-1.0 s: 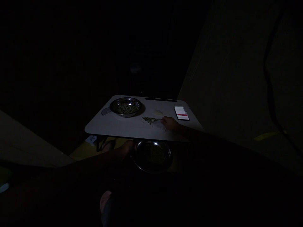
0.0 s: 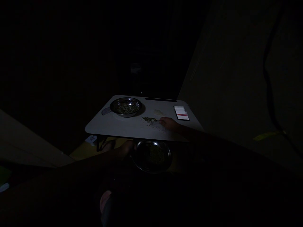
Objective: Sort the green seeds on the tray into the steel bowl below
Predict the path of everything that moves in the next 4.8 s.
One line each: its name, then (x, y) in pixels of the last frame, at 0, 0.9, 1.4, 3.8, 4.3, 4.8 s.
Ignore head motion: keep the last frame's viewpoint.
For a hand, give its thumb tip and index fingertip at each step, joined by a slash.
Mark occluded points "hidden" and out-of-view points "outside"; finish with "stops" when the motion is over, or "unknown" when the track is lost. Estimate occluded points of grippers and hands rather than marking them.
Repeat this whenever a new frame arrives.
steel bowl: (152, 157) (152, 157) (152, 156) (151, 152) (148, 151) (145, 151)
clear plastic scraper: (157, 125) (156, 125) (150, 127) (154, 123) (150, 121) (145, 121)
right hand: (160, 122)/(159, 123) (159, 121)/(159, 122) (152, 124)/(151, 124) (155, 120)/(157, 121) (154, 119)/(155, 119) (147, 118)/(149, 118)

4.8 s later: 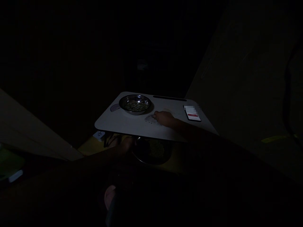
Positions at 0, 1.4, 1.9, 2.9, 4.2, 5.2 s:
clear plastic scraper: (151, 119) (148, 126) (161, 124) (161, 123) (168, 122) (167, 121)
left hand: (136, 143)/(137, 145) (132, 143)/(133, 144) (137, 139)/(139, 142) (140, 138)/(141, 143) (141, 140)/(142, 143) (141, 140)/(142, 143)
right hand: (154, 117)/(156, 117) (152, 124)/(153, 123) (165, 120)/(166, 121) (165, 120)/(166, 120) (171, 120)/(173, 121) (171, 120)/(172, 120)

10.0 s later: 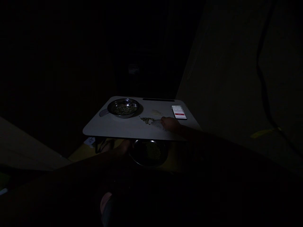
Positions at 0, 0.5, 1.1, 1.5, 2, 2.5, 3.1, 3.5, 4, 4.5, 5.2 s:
clear plastic scraper: (157, 124) (157, 124) (157, 124) (156, 124) (157, 124) (156, 126) (149, 127) (143, 134) (151, 126) (155, 125) (157, 125)
right hand: (161, 121)/(163, 122) (160, 121)/(162, 121) (160, 122)/(162, 123) (160, 122)/(161, 122) (160, 122)/(162, 122) (159, 123)/(160, 123) (153, 124)/(154, 124) (147, 131)/(148, 131) (154, 124)/(156, 124) (157, 122)/(159, 123) (160, 122)/(162, 122)

